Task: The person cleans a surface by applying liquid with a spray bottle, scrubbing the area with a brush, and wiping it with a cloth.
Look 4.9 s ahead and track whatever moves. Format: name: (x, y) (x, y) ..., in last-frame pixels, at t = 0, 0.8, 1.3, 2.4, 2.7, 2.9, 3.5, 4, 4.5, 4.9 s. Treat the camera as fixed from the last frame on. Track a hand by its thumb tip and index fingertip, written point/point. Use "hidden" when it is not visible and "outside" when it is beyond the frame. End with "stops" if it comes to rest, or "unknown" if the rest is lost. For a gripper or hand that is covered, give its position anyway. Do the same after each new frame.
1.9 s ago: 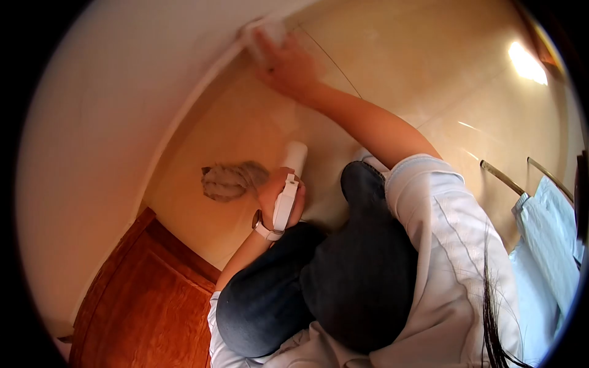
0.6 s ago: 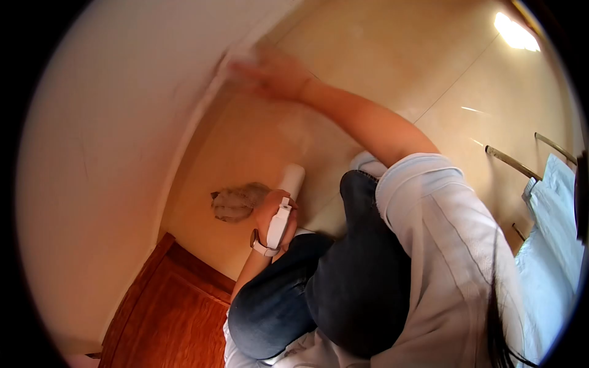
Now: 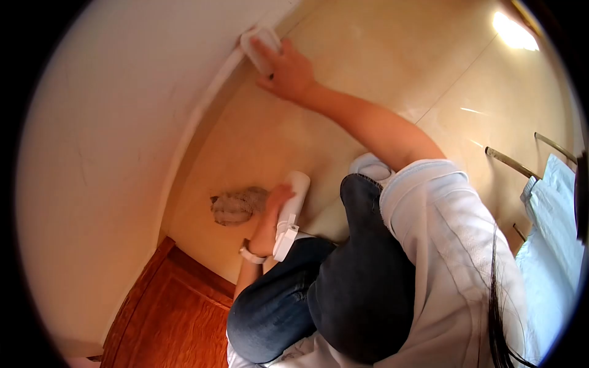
white scrub brush with red bristles: (263, 51) (218, 128) (232, 111) (215, 105) (208, 115) (211, 108) (211, 109) (207, 119) (201, 125) (222, 96)
left hand: (295, 221)/(294, 193) (235, 120)/(211, 111) (238, 124)/(231, 93) (228, 108)/(219, 88) (220, 118)/(216, 98) (216, 122)/(214, 104) (221, 111)/(215, 93) (212, 131)/(204, 106) (216, 134)/(200, 113) (235, 107)/(223, 81)
right hand: (260, 77)/(253, 39) (259, 162)/(246, 142) (346, 178)/(335, 162) (341, 177)/(331, 163) (339, 174)/(328, 158) (340, 173)/(330, 155) (338, 171)/(328, 153) (339, 169)/(329, 156) (340, 170)/(333, 158) (340, 172)/(335, 162)

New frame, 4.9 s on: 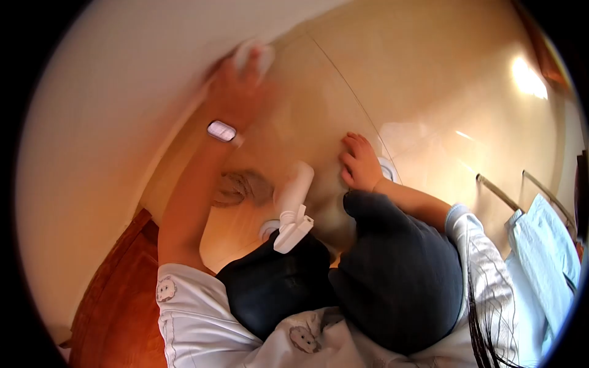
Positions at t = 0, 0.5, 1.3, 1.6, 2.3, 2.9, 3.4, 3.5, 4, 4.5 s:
white scrub brush with red bristles: (250, 64) (220, 91) (272, 50) (231, 83) (258, 64) (223, 96) (233, 91) (255, 66) (271, 54) (251, 70)
left hand: (260, 80)/(257, 49) (239, 102)/(233, 74) (278, 67)/(275, 35) (242, 91)/(238, 61) (262, 79)/(257, 47) (245, 99)/(244, 71) (247, 99)/(242, 71) (264, 76)/(255, 49) (275, 68)/(272, 38) (247, 79)/(245, 55)
right hand: (347, 171)/(344, 160) (349, 169)/(346, 159) (326, 109)/(326, 85) (335, 96)/(333, 70) (340, 87)/(339, 67) (339, 94)/(346, 97) (342, 94)/(348, 95) (341, 96)/(347, 98) (340, 96)/(346, 97) (335, 93)/(342, 95)

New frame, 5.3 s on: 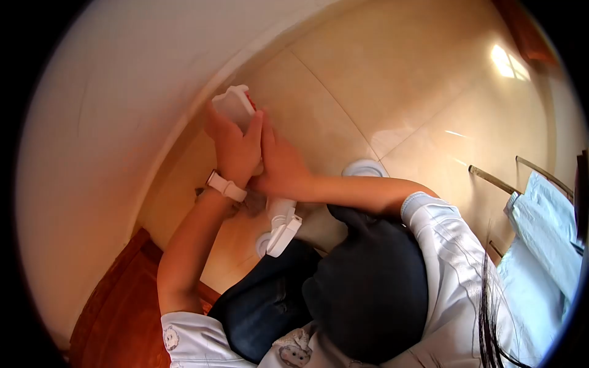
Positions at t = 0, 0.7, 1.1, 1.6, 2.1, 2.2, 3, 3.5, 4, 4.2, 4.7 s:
white scrub brush with red bristles: (237, 110) (328, 17) (295, 39) (327, 15) (300, 33) (332, 15) (280, 45) (280, 46) (284, 48) (267, 54) (296, 70)
right hand: (245, 173)/(264, 115) (289, 63)/(292, 25) (302, 52)/(294, 20) (310, 38)/(311, 6) (304, 41)/(309, 17) (321, 25)/(330, 10) (275, 68)/(273, 34) (274, 69)/(272, 37) (272, 78)/(260, 49) (270, 77)/(256, 48) (293, 96)/(289, 63)

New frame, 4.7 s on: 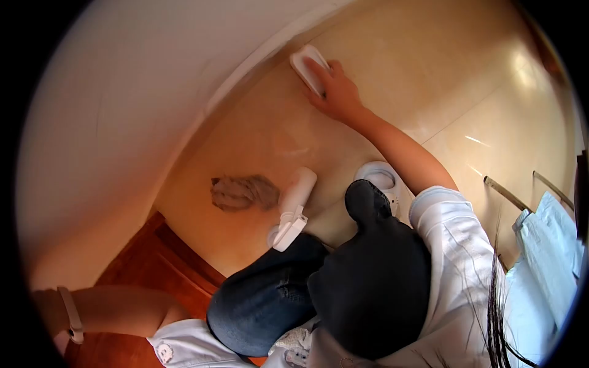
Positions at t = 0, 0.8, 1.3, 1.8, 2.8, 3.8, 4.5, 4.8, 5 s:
white scrub brush with red bristles: (313, 71) (316, 127) (334, 131) (334, 131) (334, 131) (334, 131) (334, 131) (320, 143) (309, 147)
crumpled gray cloth: (244, 192) (185, 139) (237, 80) (245, 111) (378, 6) outside (315, 62) stops
left hand: (114, 226)/(73, 245) (211, 140)/(179, 135) (259, 88)/(247, 66) (269, 129)/(238, 102) (244, 150)/(220, 123) (250, 186)/(252, 149) (257, 243)/(290, 215) (298, 248)/(303, 211) (306, 250)/(305, 224)
right hand: (311, 96)/(308, 63) (322, 133)/(316, 112) (309, 118)/(302, 92) (271, 135)/(242, 114) (381, 7)/outside (363, 5)/outside (334, 82)/(342, 45) (339, 120)/(343, 106) (330, 147)/(328, 126)

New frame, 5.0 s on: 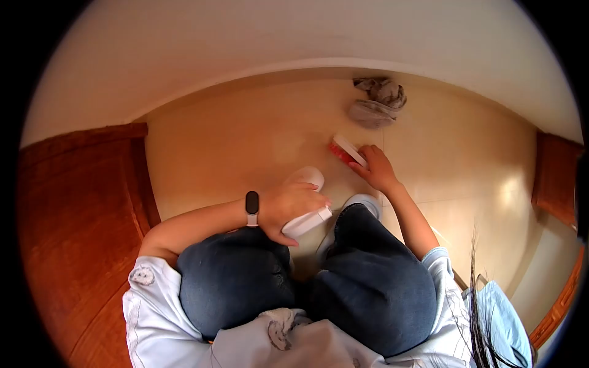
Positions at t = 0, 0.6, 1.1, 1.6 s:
white scrub brush with red bristles: (349, 153) (278, 157) (199, 166) (124, 168)
white spray bottle: (306, 200) (224, 194) (174, 185) (158, 176)
left hand: (302, 234)/(325, 207) (234, 205)/(226, 168) (164, 188)/(164, 168) (142, 187)/(140, 172)
right hand: (352, 166)/(359, 150) (279, 163)/(284, 142) (230, 142)/(222, 157) (153, 141)/(155, 155)

